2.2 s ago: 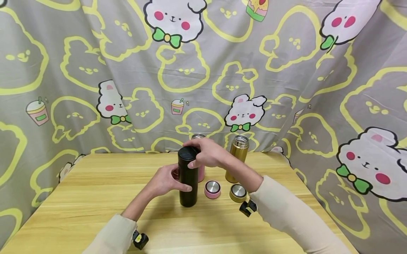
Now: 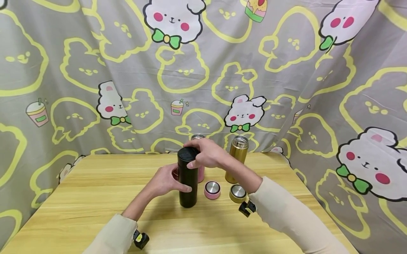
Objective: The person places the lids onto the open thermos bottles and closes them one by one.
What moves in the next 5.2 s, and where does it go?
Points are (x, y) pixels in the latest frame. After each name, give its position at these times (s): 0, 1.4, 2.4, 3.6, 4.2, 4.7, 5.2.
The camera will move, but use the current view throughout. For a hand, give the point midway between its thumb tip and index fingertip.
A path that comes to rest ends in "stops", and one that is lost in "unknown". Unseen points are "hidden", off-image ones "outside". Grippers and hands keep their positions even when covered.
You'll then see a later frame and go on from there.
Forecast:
right hand: (185, 157) (185, 157) (185, 157) (186, 157) (186, 158) (187, 157) (204, 164)

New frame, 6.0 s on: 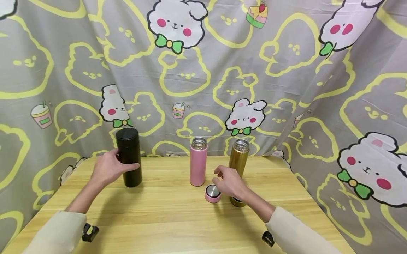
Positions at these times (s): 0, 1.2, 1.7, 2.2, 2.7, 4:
black thermos bottle: (130, 163) (106, 168) stops
black thermos lid: (127, 135) (98, 142) stops
left hand: (130, 161) (104, 166) (104, 165) (109, 186) (120, 191) (185, 183)
right hand: (215, 178) (216, 183) (217, 183) (215, 181) (213, 185) (208, 191)

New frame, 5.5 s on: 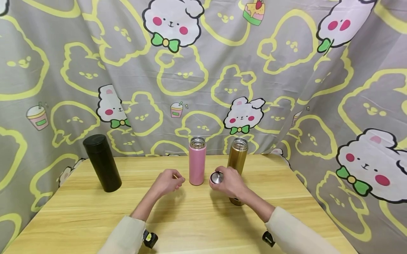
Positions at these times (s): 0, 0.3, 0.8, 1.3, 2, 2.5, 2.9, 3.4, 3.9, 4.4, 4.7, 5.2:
pink thermos bottle: (197, 162) (197, 162) (197, 162) (197, 162) (197, 163) (197, 173) (196, 177) stops
pink lid with steel top: (217, 179) (219, 178) (220, 179) (220, 181) (220, 182) (220, 183) (220, 184) (221, 180) (221, 169) (215, 150) (209, 143) (199, 148)
left hand: (183, 182) (187, 173) (194, 156) (199, 157) (198, 160) (198, 170) (197, 176) stops
right hand: (213, 180) (215, 179) (216, 179) (217, 181) (217, 183) (216, 183) (216, 184) (217, 181) (217, 170) (211, 151) (205, 144) (194, 147)

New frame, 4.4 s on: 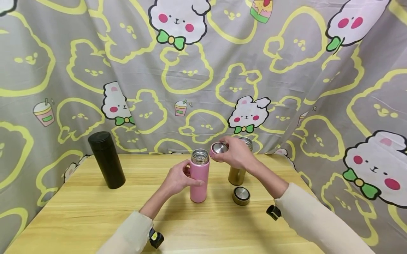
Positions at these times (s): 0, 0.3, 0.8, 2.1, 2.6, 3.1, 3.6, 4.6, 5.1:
pink lid with steel top: (219, 150) (214, 142) (204, 147) (200, 153) stops
right hand: (215, 151) (210, 143) (199, 146) (197, 150) (198, 155) (199, 153) stops

